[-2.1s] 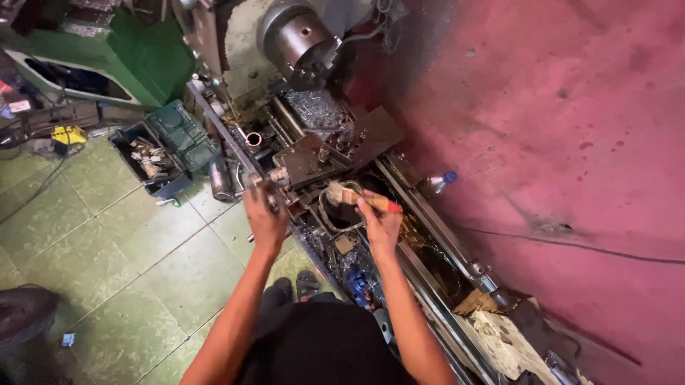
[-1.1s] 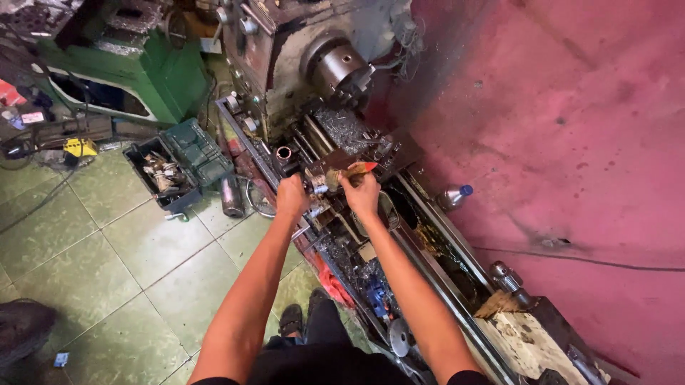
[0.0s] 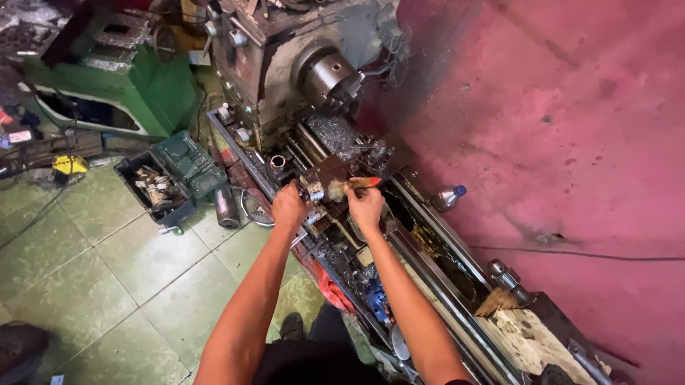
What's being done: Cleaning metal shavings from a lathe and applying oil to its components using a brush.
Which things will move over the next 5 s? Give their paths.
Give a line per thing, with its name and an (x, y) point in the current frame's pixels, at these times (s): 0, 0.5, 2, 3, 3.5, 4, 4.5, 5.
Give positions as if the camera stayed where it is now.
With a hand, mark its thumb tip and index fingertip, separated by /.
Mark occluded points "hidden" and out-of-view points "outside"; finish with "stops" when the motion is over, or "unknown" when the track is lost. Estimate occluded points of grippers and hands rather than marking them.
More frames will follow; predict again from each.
paintbrush with orange-tipped wooden handle: (354, 185) (354, 185) (355, 188) (353, 190) (352, 192) (351, 197) (362, 206) (372, 205)
right hand: (345, 189)/(349, 181) (345, 188)/(346, 180) (349, 191)/(350, 182) (343, 193)/(346, 184) (342, 193)/(345, 185) (338, 201)/(341, 190) (357, 208)/(357, 198) (366, 205)/(370, 195)

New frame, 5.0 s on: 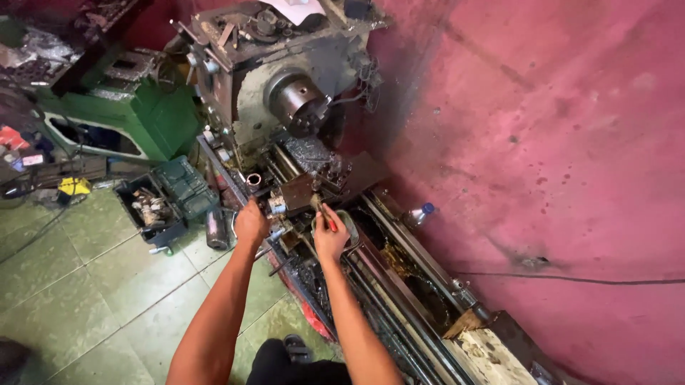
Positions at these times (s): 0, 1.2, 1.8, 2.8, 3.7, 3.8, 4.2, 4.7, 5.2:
paintbrush with orange-tipped wooden handle: (324, 213) (310, 224) (303, 228) (318, 221) (349, 210) (351, 210) (349, 208) (309, 199) (306, 192)
left hand: (274, 221)/(251, 201) (270, 222)/(252, 202) (271, 220)/(253, 201) (270, 222)/(252, 205) (272, 220)/(250, 200) (271, 222)/(250, 201) (269, 226)/(250, 209) (278, 205)/(263, 195) (274, 205)/(272, 201)
right hand: (319, 212)/(323, 203) (300, 224)/(308, 215) (297, 226)/(304, 219) (314, 219)/(321, 212) (344, 204)/(348, 203) (344, 202)/(347, 203) (344, 203)/(349, 199) (304, 199)/(307, 192) (301, 197)/(299, 191)

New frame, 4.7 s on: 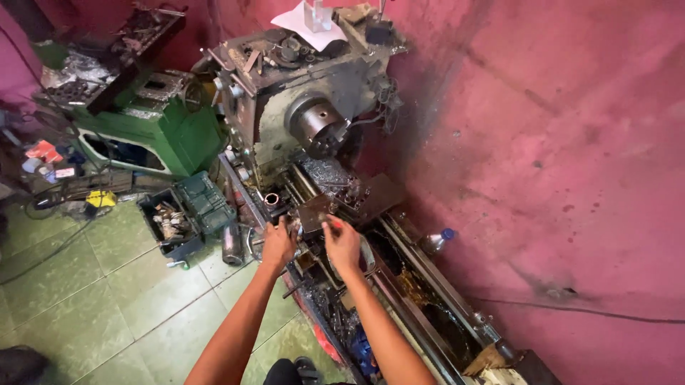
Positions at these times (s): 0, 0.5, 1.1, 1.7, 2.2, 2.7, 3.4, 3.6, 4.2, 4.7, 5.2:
left hand: (298, 228)/(282, 218) (292, 227)/(291, 223) (291, 230)/(291, 218) (286, 223)/(285, 219) (281, 223)/(284, 227) (278, 225)/(279, 224) (284, 239)/(282, 228) (282, 227)/(283, 227) (281, 225)/(284, 229) (283, 226)/(284, 228) (278, 229)/(282, 234)

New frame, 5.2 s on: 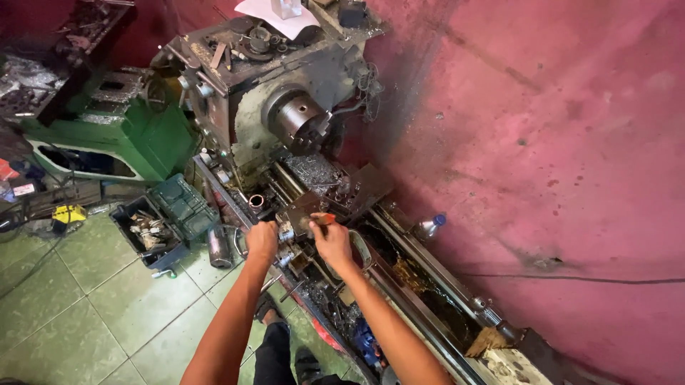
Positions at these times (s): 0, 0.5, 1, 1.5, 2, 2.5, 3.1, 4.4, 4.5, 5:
paintbrush with orange-tipped wooden handle: (318, 221) (318, 218) (316, 220) (315, 222) (313, 220) (314, 214) (309, 212) (317, 208) (310, 213) (311, 209)

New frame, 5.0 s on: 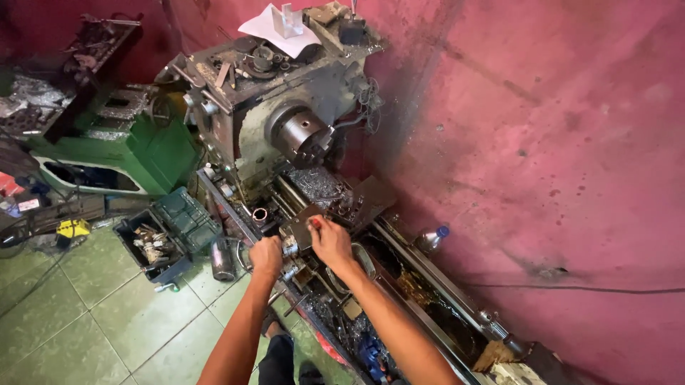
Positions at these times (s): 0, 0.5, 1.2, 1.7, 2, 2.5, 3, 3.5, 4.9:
paintbrush with orange-tipped wooden handle: (315, 222) (314, 222) (309, 219) (308, 215) (306, 215) (308, 217) (316, 230) (339, 238) (344, 234)
right hand: (311, 230)/(310, 226) (310, 229)/(307, 223) (302, 224)/(300, 217) (300, 218)/(301, 217) (303, 222)/(301, 217) (307, 225)/(304, 219) (316, 237)/(311, 229) (339, 242)/(332, 236) (344, 243)/(338, 232)

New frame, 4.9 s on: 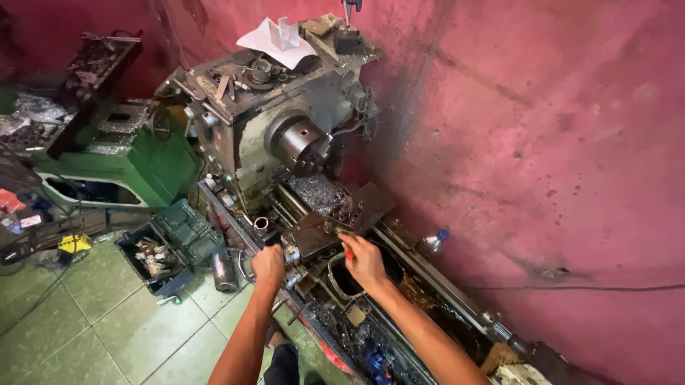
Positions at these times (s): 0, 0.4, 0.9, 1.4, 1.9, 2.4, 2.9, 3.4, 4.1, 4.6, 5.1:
paintbrush with orange-tipped wooden handle: (344, 243) (362, 242) (384, 232) (381, 232) (384, 229) (381, 229) (387, 227) (378, 213) (370, 198) (357, 184) (361, 191)
left hand: (275, 256)/(279, 264) (276, 255)/(280, 262) (275, 254)/(279, 261) (273, 258)/(278, 265) (280, 255)/(278, 239) (341, 207)/(331, 201) (340, 208)/(329, 199) (333, 203)/(328, 206) (332, 206)/(326, 210) stops
right hand: (344, 251)/(338, 240) (354, 248)/(353, 240) (375, 229)/(380, 229) (369, 227)/(373, 222) (375, 227)/(378, 220) (372, 227)/(377, 220) (373, 224)/(377, 218) (367, 211)/(370, 205) (362, 200)/(366, 194) (352, 195)/(363, 195) (358, 198)/(358, 191)

